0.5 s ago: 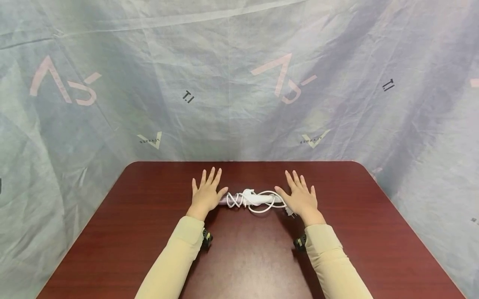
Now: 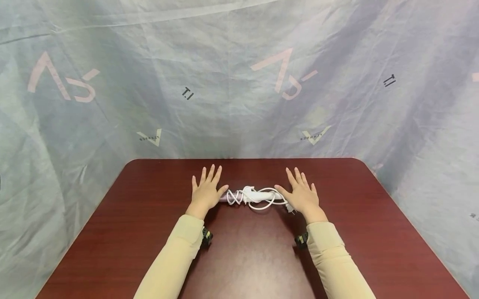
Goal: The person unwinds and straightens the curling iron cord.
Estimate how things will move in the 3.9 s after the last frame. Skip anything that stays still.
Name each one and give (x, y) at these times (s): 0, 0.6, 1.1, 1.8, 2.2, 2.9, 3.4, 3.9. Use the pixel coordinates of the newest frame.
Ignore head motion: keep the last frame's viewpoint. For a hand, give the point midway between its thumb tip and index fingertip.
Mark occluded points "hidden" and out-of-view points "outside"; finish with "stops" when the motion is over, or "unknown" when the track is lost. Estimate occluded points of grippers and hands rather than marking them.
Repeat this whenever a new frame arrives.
white and purple curling iron with cord: (253, 195) (253, 195) (253, 195) (252, 195) (253, 196) (254, 190) (255, 182) (255, 176)
right hand: (283, 177) (277, 186) (274, 193) (274, 199) (273, 199) (275, 189) (276, 178) (275, 170)

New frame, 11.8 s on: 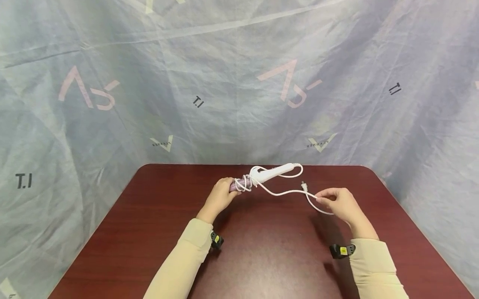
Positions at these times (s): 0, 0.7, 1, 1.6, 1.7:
white and purple curling iron with cord: (262, 176) (263, 179) (264, 183) (262, 187) (261, 187)
right hand: (318, 199) (318, 205) (319, 191) (314, 161) (313, 159)

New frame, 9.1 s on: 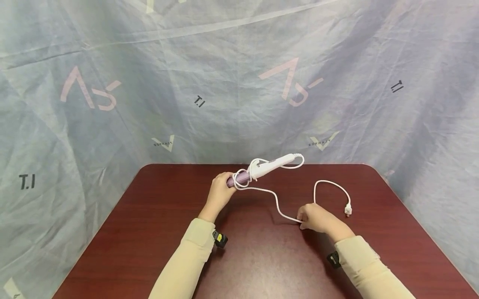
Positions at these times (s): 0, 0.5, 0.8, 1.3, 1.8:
right hand: (301, 226) (279, 195) (274, 186) (276, 200) (277, 200)

